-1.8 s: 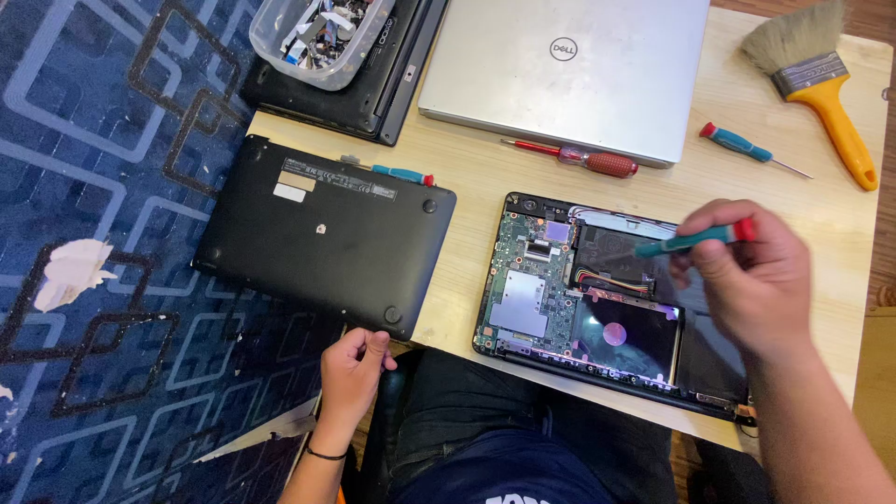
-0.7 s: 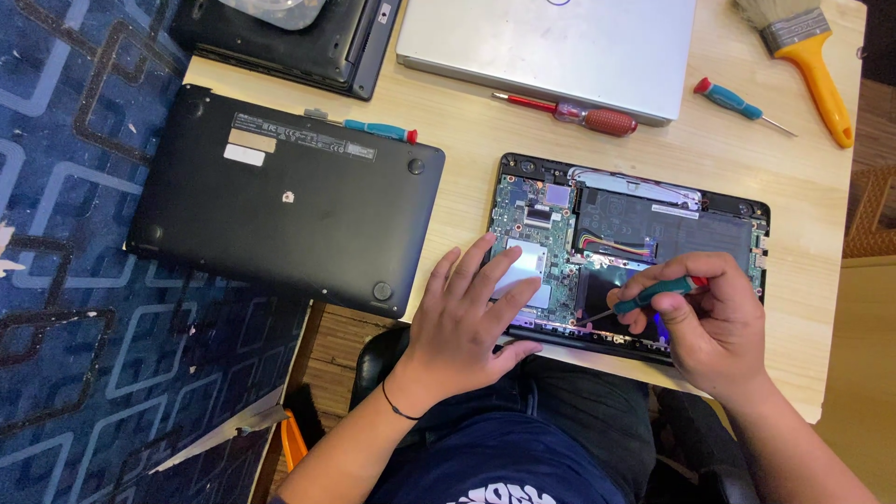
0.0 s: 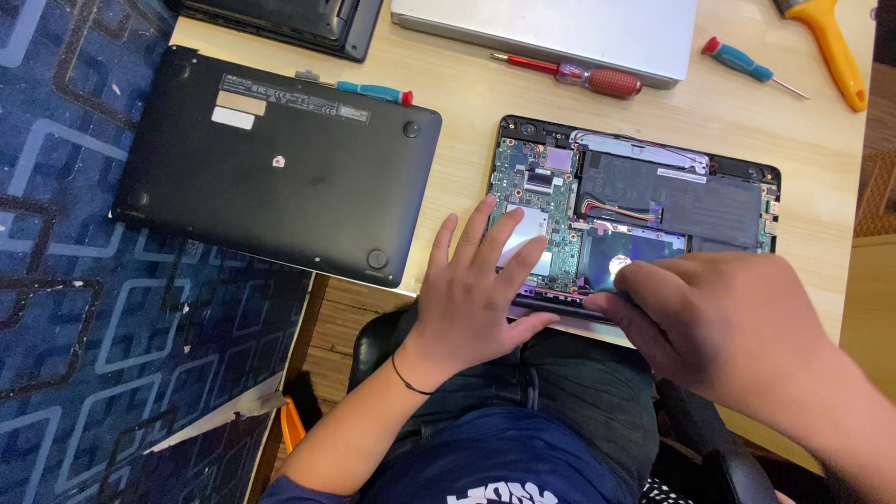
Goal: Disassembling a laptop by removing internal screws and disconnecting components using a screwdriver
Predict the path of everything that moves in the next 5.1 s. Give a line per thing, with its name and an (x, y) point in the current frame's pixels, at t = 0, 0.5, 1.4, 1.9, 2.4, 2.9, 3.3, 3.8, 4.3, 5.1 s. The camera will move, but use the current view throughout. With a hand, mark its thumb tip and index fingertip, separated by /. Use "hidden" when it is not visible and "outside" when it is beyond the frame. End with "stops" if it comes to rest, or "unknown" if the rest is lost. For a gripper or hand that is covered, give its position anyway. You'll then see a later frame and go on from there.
teal precision screwdriver with red cap: (616, 284) (603, 296) (601, 276) (601, 283) (614, 291) (655, 294) (685, 295) (727, 309) (732, 314) (726, 305)
left hand: (555, 315)/(543, 243) (570, 318)/(552, 239) (597, 291)/(597, 283) (619, 303)/(583, 288) (620, 307)/(595, 281) (638, 314)/(593, 289) (565, 288)/(576, 289) (571, 286)/(569, 295) (577, 282)/(581, 280) (453, 104)/(480, 102)
right hand: (602, 304)/(663, 314) (670, 345)/(622, 317) (592, 329)/(613, 279) (588, 317)/(620, 266) (606, 314)/(607, 238) (614, 315)/(601, 242) (727, 279)/(708, 254) (786, 308)/(760, 284) (785, 312)/(762, 290) (773, 311)/(753, 292)

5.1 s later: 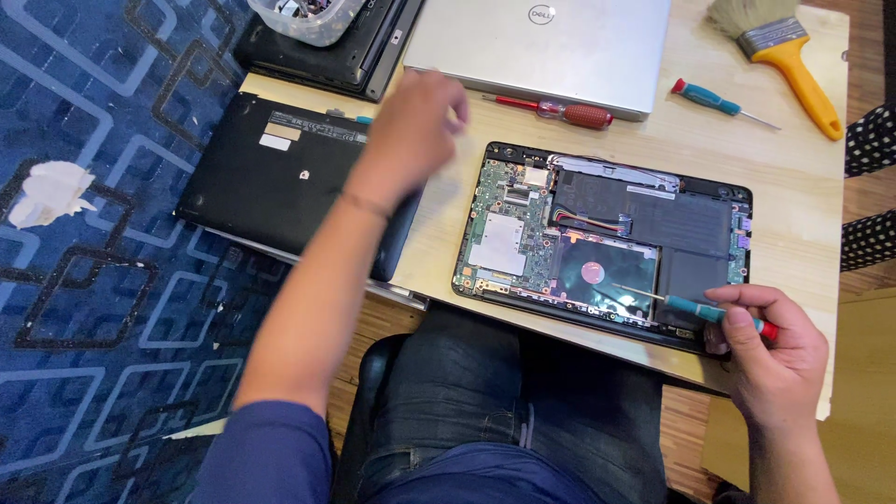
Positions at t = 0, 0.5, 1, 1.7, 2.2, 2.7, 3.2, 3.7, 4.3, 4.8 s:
teal precision screwdriver with red cap: (690, 307) (709, 285) (618, 234) (590, 229) (556, 230) (567, 224) (579, 218) (591, 211) (571, 211) (565, 208)
left hand: (439, 128)/(460, 125) (436, 84)/(442, 83) (534, 207)/(533, 190) (530, 213)/(533, 189) (543, 243)/(556, 224) (525, 214)/(525, 223) (541, 227)/(553, 233) (571, 225)/(570, 197) (559, 225)/(552, 232) (553, 223)/(567, 228)
right hand: (732, 309)/(717, 294) (729, 296)/(732, 281) (622, 240)/(621, 234) (602, 232)/(602, 229) (561, 239)/(613, 248) (614, 244)/(566, 229) (552, 229)/(589, 207) (576, 222)/(602, 201) (556, 237)/(578, 200) (541, 221)/(573, 184)

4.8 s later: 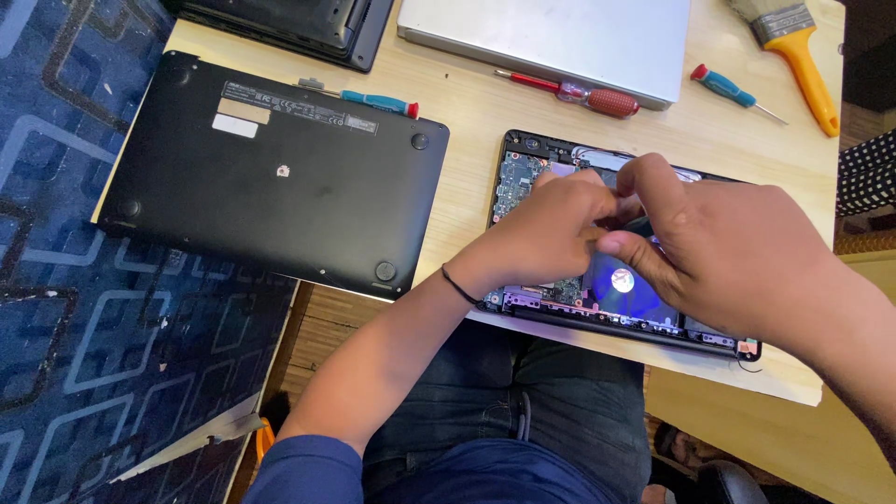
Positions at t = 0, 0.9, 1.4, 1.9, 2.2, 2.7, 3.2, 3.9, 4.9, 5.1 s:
teal precision screwdriver with red cap: (630, 227) (634, 228) (676, 241) (709, 278) (737, 292) (738, 294) (733, 296) (729, 298) stops
left hand: (600, 236)/(615, 242) (607, 235)/(635, 233) (616, 221)/(616, 214) (575, 245)/(570, 248) (578, 250)/(573, 245) (577, 246)/(575, 246) (582, 252)/(576, 253) (575, 254)/(577, 248) (576, 244)/(574, 247) (577, 254)/(579, 255)
right hand: (605, 242)/(636, 197) (610, 247)/(630, 180) (697, 238)/(698, 193) (745, 275)/(738, 247) (795, 301)/(780, 273) (796, 306)/(773, 285) (786, 305)/(766, 288) (776, 304)/(760, 290) stops

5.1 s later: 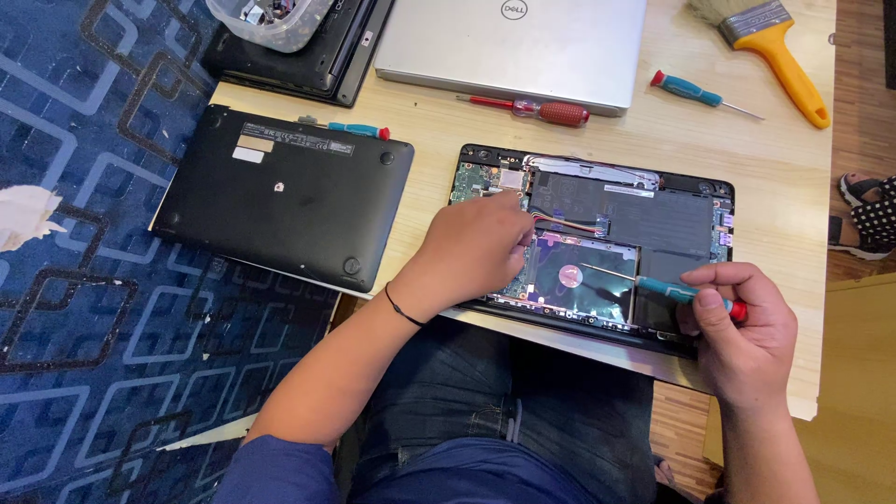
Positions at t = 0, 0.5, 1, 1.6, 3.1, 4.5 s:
teal precision screwdriver with red cap: (661, 287) (660, 287) (661, 288) (653, 273) (535, 164) (541, 146)
left hand: (513, 248)/(517, 250) (519, 249)/(517, 241) (515, 248)/(512, 245) (419, 130)/(410, 140) (501, 160)/(511, 164) (534, 160)/(553, 163)
right hand: (702, 293)/(693, 279) (701, 291)/(694, 279) (702, 291)/(694, 280) (682, 282)/(667, 267) (532, 158)/(570, 160) (511, 151)/(544, 119)

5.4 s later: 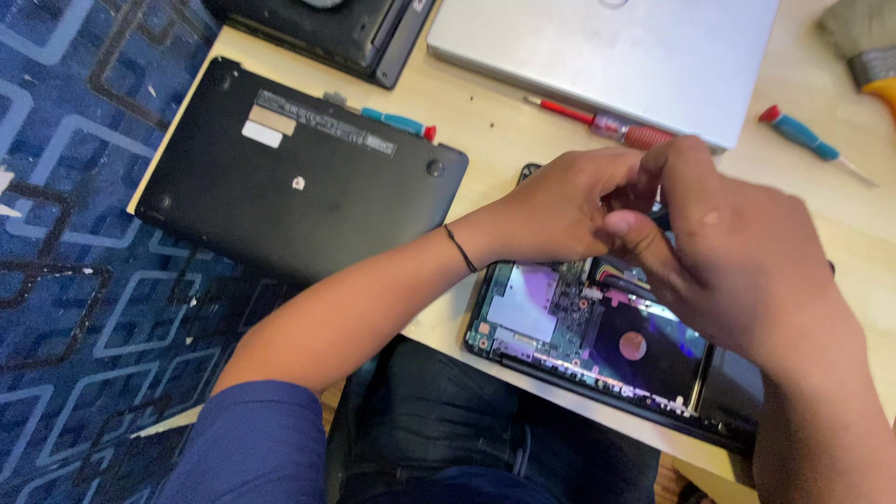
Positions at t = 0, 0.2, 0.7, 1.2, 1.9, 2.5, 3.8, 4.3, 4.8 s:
teal precision screwdriver with red cap: (655, 216) (659, 216) (657, 214) (647, 225) (728, 191) (727, 208) (664, 207) (661, 207) (657, 208)
left hand: (632, 239)/(645, 208) (629, 225)/(634, 241) (613, 219)/(617, 225) (630, 239)/(638, 257) (582, 242)/(588, 241) (579, 229)/(582, 214) (610, 204)/(622, 208) (637, 228)/(618, 243) (633, 233)/(624, 231)
right hand: (618, 225)/(671, 192) (622, 218)/(670, 179) (619, 218)/(663, 184) (683, 242)/(629, 198) (756, 194)/(748, 174) (728, 211)/(716, 191) (665, 209)/(672, 204) (639, 217)/(679, 217) (629, 211)/(652, 203)

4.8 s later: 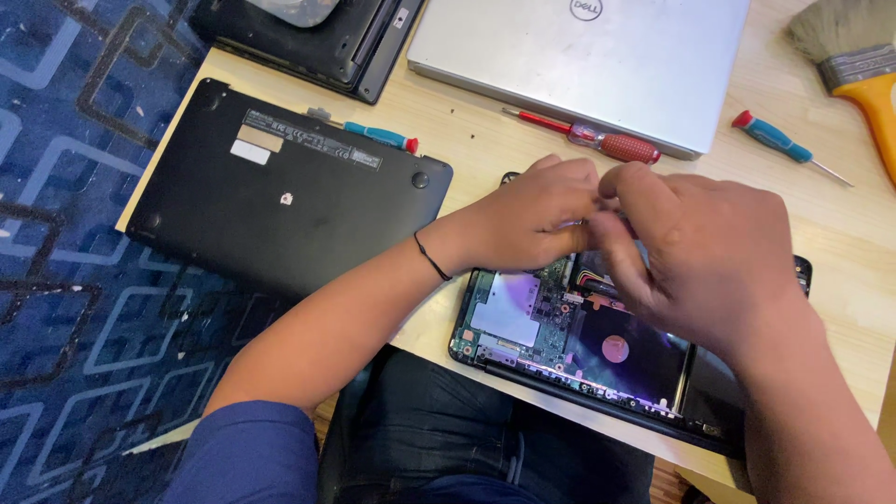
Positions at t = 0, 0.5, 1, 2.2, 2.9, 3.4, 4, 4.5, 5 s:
teal precision screwdriver with red cap: (627, 214) (623, 215) hidden (647, 212) (737, 194) (738, 204) (695, 215) (658, 213) (683, 229)
left hand: (607, 239)/(600, 237) (612, 245)/(594, 230) (575, 232)/(589, 236) (580, 244)/(575, 226) (554, 191)/(546, 199) (470, 120)/(468, 124) (533, 251)/(555, 246) (533, 261)/(536, 254) (506, 226)/(537, 215)
right hand: (602, 217)/(624, 209) (582, 223)/(616, 201) (588, 223)/(629, 242) (657, 194)/(668, 207) (753, 163)/(767, 170) (749, 170)/(763, 171) (695, 196)/(702, 187) (658, 191)/(659, 193) (657, 187)/(671, 137)

